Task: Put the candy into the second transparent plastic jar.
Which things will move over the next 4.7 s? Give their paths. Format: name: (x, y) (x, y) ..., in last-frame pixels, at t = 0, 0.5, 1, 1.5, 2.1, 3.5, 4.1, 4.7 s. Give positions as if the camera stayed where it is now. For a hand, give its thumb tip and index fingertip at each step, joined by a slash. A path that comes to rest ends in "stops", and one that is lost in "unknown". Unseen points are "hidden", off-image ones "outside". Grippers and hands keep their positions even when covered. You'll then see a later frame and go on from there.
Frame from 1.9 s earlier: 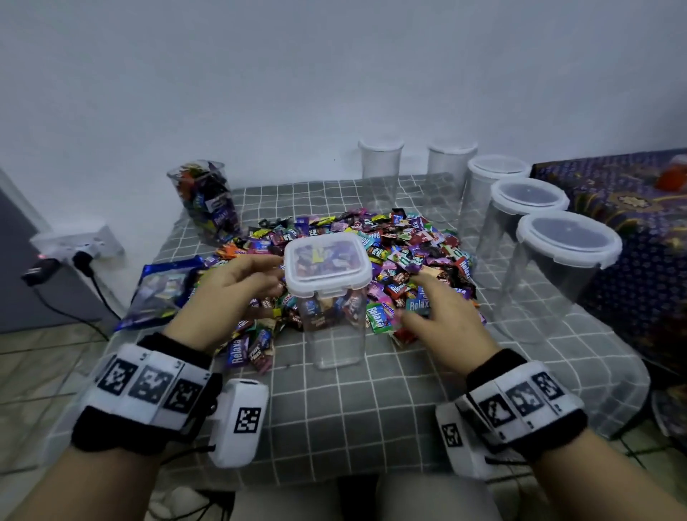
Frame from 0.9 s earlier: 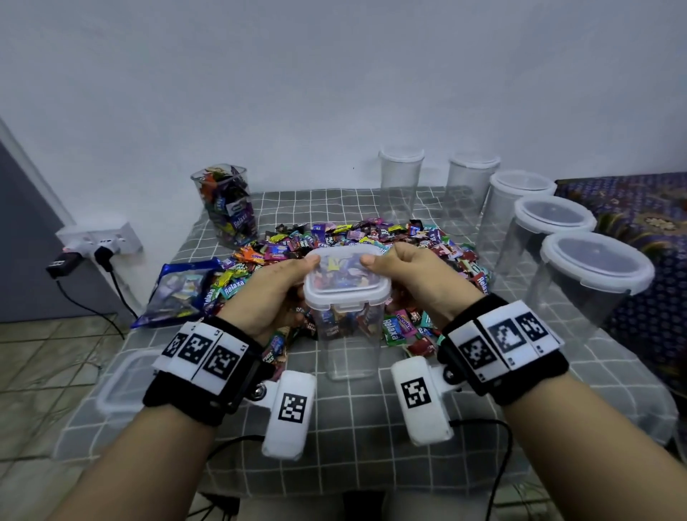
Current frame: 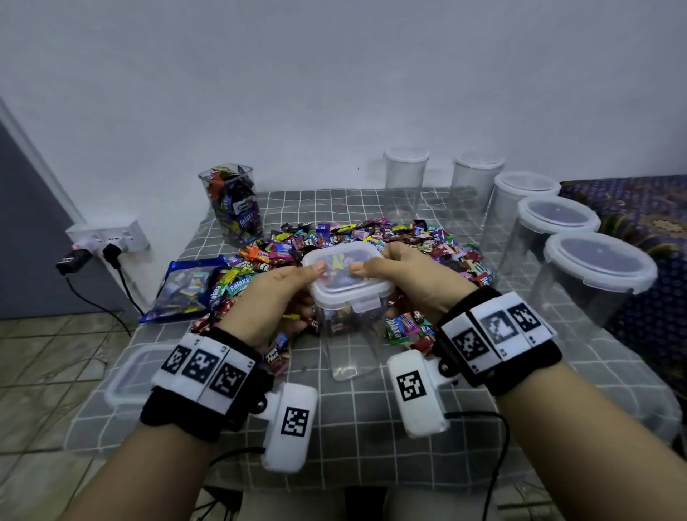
square clip-on plastic lid: (348, 272) (349, 272) (351, 273) (351, 273) (362, 265) (161, 364) (150, 364) (137, 363)
left hand: (323, 261)/(322, 283) (336, 265)/(330, 268) (326, 263)/(334, 267) (331, 260)/(313, 268) (356, 313)/(367, 225) (202, 350)/(156, 326) (293, 312)/(262, 268) (294, 302)/(297, 285)
right hand: (348, 266)/(370, 260) (343, 264)/(376, 262) (329, 333)/(332, 276) (333, 336)/(338, 271) (336, 338)/(349, 266) (336, 347)/(352, 272) (401, 286)/(430, 238) (388, 306)/(385, 272)

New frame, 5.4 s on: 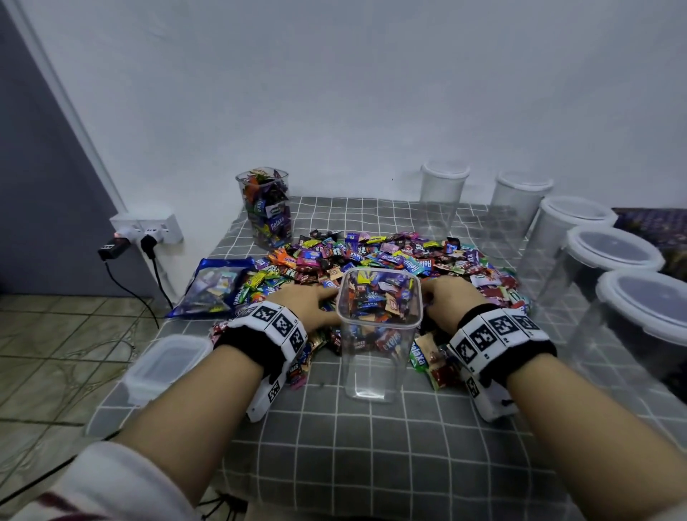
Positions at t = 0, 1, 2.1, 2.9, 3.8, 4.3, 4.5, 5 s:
handful of wrapped candies: hidden (322, 286) (365, 240) hidden hidden hidden hidden hidden
left hand: (348, 312)/(339, 290) (326, 283)/(322, 282) (356, 228)/(366, 216) (394, 275)/(402, 264) (314, 350)/(320, 356) (302, 293)/(273, 275) (311, 295)/(273, 278) (327, 317)/(320, 309)
right hand: (428, 301)/(417, 297) (386, 275)/(383, 271) (375, 350)/(399, 267) (374, 359)/(394, 264) (422, 358)/(414, 337) (445, 300)/(482, 271) (430, 303)/(469, 276) (413, 322)/(415, 287)

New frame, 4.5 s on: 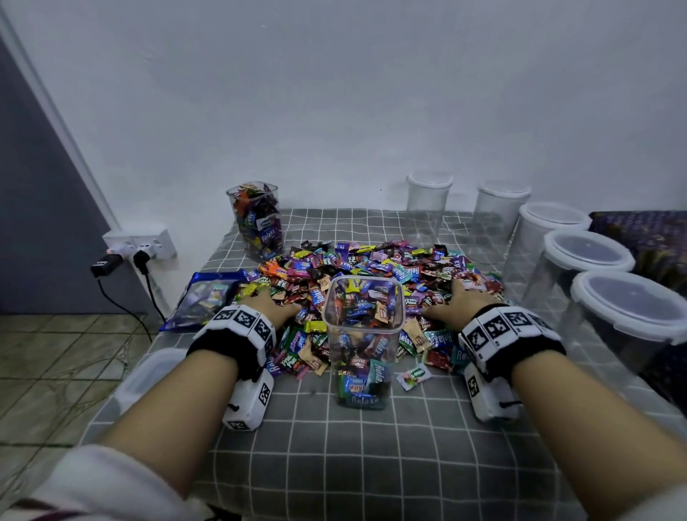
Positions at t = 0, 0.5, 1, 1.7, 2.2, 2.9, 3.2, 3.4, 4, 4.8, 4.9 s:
clear square plastic jar: (364, 342) (364, 342) (364, 342) (364, 342) (364, 342) (364, 342) (363, 341) (363, 341) (364, 356) (364, 342) (364, 342)
handful of wrapped candies: hidden hidden hidden (436, 260) (366, 291) hidden hidden hidden hidden hidden hidden
handful of wrapped candies: hidden hidden hidden (312, 290) (313, 290) (310, 284) (314, 244) (349, 245) (378, 296) hidden hidden
left hand: (302, 305)/(264, 289) (317, 325)/(311, 318) (308, 308)/(305, 309) (313, 286)/(314, 281) (314, 287)/(315, 282) (313, 283)/(315, 275) (316, 244)/(322, 232) (351, 249)/(361, 236) (390, 301)/(404, 277) (362, 251)/(377, 233) (329, 242)/(343, 225)
right hand: (418, 309)/(456, 282) (402, 328)/(403, 294) (426, 313)/(417, 312) (431, 263)/(418, 260) (368, 295)/(353, 296) (345, 342)/(381, 252) (354, 351)/(380, 272) (354, 350)/(381, 273) (358, 352)/(374, 282) (381, 374)/(377, 291) (398, 362)/(400, 291)

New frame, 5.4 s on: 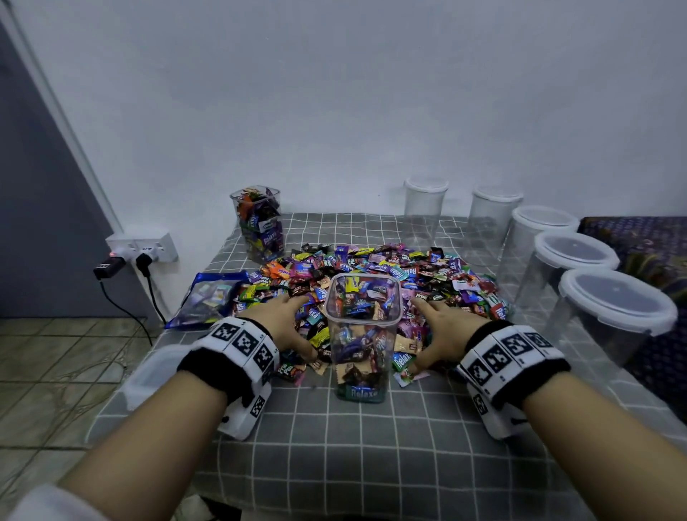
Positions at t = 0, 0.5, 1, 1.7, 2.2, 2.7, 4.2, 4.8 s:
handful of wrapped candies: hidden hidden hidden (418, 287) (382, 249) (379, 287) hidden hidden
left hand: (315, 356)/(307, 295) (320, 342)/(327, 319) (314, 316)/(314, 319) (326, 305)/(331, 300) (327, 304)/(332, 297) (327, 304)/(332, 299) (387, 301)/(396, 275) (322, 263)/(303, 234)
right hand: (406, 371)/(409, 293) (398, 352)/(392, 303) (410, 320)/(400, 305) (414, 290)/(412, 280) (380, 257)/(370, 240) (359, 286)/(359, 264) (358, 345)/(378, 274) (404, 355)/(413, 293)

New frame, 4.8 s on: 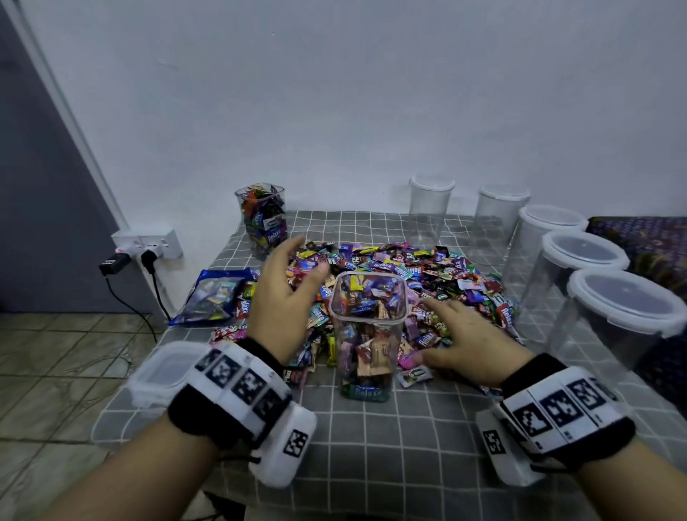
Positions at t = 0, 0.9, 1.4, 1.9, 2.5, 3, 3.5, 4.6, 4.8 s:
left hand: (327, 260)/(308, 231) (329, 304)/(299, 292) (290, 373)/(277, 388) (290, 315)/(290, 318) (287, 362)/(275, 363) (297, 293)/(299, 300) (353, 341)/(338, 293) (323, 309)/(326, 313) (328, 306)/(328, 304)
right hand: (409, 354)/(418, 292) (404, 344)/(427, 335) (477, 390)/(485, 390) (445, 344)/(441, 344) (479, 380)/(486, 380) (425, 306)/(426, 297) (392, 356)/(397, 294) (403, 327)/(393, 324) (410, 321)/(401, 318)

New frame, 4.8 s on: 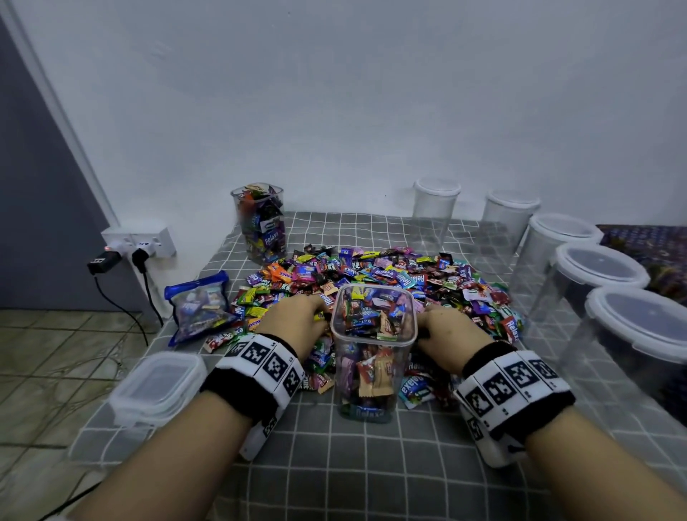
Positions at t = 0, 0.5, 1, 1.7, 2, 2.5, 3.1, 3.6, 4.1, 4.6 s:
clear square plastic jar: (371, 353) (371, 353) (371, 353) (371, 353) (370, 353) (371, 354) (373, 363) (374, 371) (368, 350) (368, 350)
handful of wrapped candies: hidden (428, 280) (381, 277) hidden hidden hidden hidden hidden hidden hidden
handful of wrapped candies: hidden (321, 310) (322, 309) (322, 310) (322, 309) (313, 258) (386, 304) hidden hidden hidden
left hand: (328, 317)/(328, 314) (326, 308)/(324, 298) (328, 306)/(326, 299) (329, 307)/(328, 302) (329, 307)/(329, 301) (326, 260)/(331, 246) (389, 302)/(398, 277) (408, 312)/(414, 270) (279, 307)/(266, 314) (283, 325)/(255, 323)
right hand: (414, 334)/(404, 331) (424, 283)/(420, 279) (381, 286)/(376, 280) (364, 327)/(378, 256) (360, 358)/(381, 284) (362, 360)/(389, 304) (361, 361)/(383, 303) (369, 360)/(382, 305) (452, 329)/(462, 301) (428, 355)/(449, 317)

